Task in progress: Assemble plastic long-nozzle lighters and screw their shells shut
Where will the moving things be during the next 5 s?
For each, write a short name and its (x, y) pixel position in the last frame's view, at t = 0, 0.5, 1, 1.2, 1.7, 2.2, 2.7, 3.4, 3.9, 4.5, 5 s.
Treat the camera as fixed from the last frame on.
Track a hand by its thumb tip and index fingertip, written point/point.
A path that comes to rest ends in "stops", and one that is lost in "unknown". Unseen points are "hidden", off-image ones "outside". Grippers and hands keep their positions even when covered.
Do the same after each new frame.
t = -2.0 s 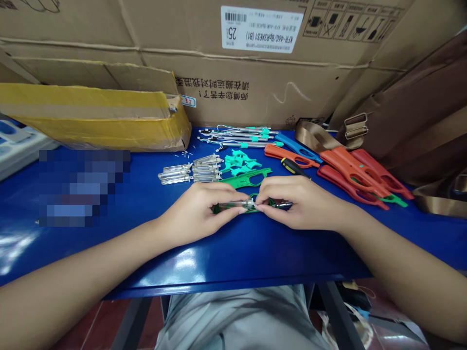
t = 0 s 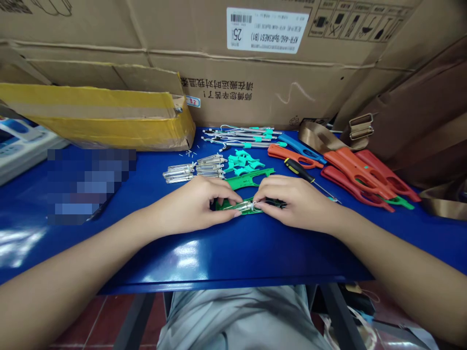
teal plastic trigger: hidden hidden hidden hidden hidden hidden hidden hidden (251, 196) (266, 202) (263, 201)
left hand: (238, 213)/(247, 207) (236, 213)/(242, 208) (234, 210)/(240, 209) (233, 210)/(238, 205) (242, 211)/(247, 206) (244, 213)/(249, 206) (243, 216)/(250, 207) (243, 204)/(250, 187) (246, 202)/(245, 202) (248, 217)/(253, 206) (246, 215)/(251, 205)
right hand: (256, 205)/(253, 206) (263, 205)/(255, 198) (274, 194)/(269, 192) (275, 208)/(272, 205) (276, 209)/(271, 210) (268, 182)/(264, 181) (271, 174)/(265, 171) (267, 172)/(263, 165) (257, 204)/(255, 198) (282, 206)/(286, 217) (278, 205)/(282, 215)

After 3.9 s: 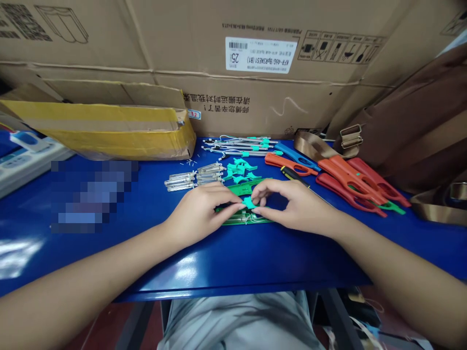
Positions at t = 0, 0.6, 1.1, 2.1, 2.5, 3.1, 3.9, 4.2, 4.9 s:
teal plastic trigger: (249, 203) (264, 209) (261, 208) (260, 210) (260, 216) (260, 209) stops
left hand: (244, 209)/(243, 209) (247, 224)/(251, 213) (244, 222)/(250, 212) (244, 222)/(248, 210) (243, 221)/(246, 210) (243, 221)/(246, 211) (243, 221)/(246, 210) (243, 221)/(251, 216) (243, 220)/(253, 220)
right hand: (254, 211)/(253, 205) (279, 212)/(282, 223) (275, 212)/(279, 222) (269, 211)/(272, 216) (273, 217)/(270, 221) (272, 211)/(272, 215) (271, 214)/(268, 220) stops

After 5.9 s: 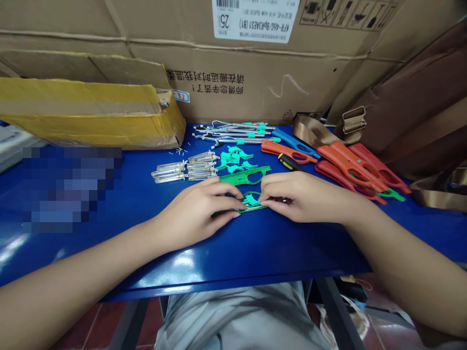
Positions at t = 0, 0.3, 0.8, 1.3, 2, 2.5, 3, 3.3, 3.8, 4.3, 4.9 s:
left hand: (238, 213)/(246, 211) (238, 212)/(246, 211) (237, 212)/(245, 211) (237, 212)/(245, 210) (236, 212)/(245, 210) (235, 209)/(242, 193) (235, 209)/(250, 191) (236, 209)/(254, 193) (235, 209)/(244, 199) stops
right hand: (268, 203)/(269, 212) (265, 205)/(265, 212) (263, 203)/(265, 210) (263, 202)/(263, 209) (262, 203)/(264, 211) (252, 204)/(252, 202) (250, 203)/(254, 206) (250, 205)/(251, 206) (250, 203)/(251, 203) stops

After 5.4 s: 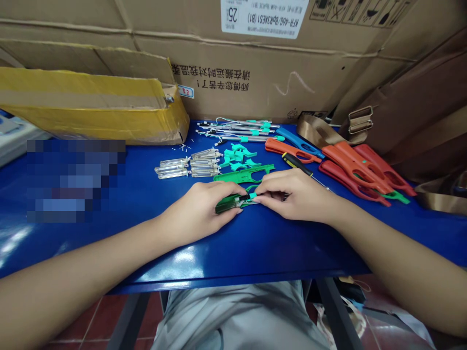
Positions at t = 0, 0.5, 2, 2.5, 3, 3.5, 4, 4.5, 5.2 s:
left hand: (239, 209)/(246, 196) (241, 208)/(247, 195) (241, 199)/(247, 195) (242, 197)/(248, 194) (239, 195)/(246, 190) (238, 196)/(244, 192) (238, 199)/(244, 197) (236, 215)/(242, 197) (238, 216)/(239, 209)

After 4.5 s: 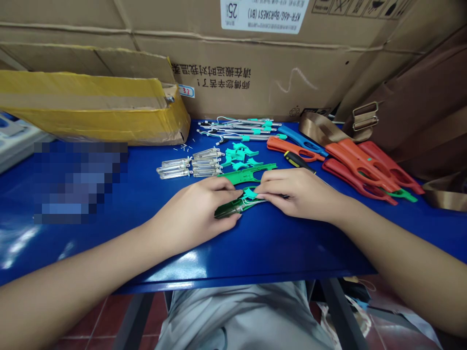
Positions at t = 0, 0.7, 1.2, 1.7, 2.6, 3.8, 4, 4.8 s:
left hand: (238, 214)/(244, 197) (240, 215)/(241, 208) (235, 215)/(235, 208) (236, 211)/(242, 205) (232, 206)/(239, 201) (230, 202)/(233, 203) (229, 199)/(230, 202) (228, 201)/(229, 200)
right hand: (260, 195)/(258, 200) (262, 198)/(258, 203) (262, 198)/(261, 204) (268, 193)/(270, 193) (283, 195)/(282, 201) (268, 201)/(270, 205) (267, 201)/(269, 204) (263, 204)/(261, 199)

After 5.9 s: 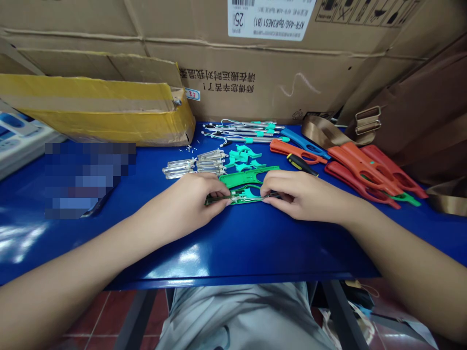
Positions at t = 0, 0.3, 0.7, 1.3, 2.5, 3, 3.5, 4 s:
left hand: (231, 198)/(232, 201) (230, 199)/(230, 200) (227, 200)/(229, 202) (229, 199)/(231, 196) (242, 208)/(252, 205) stops

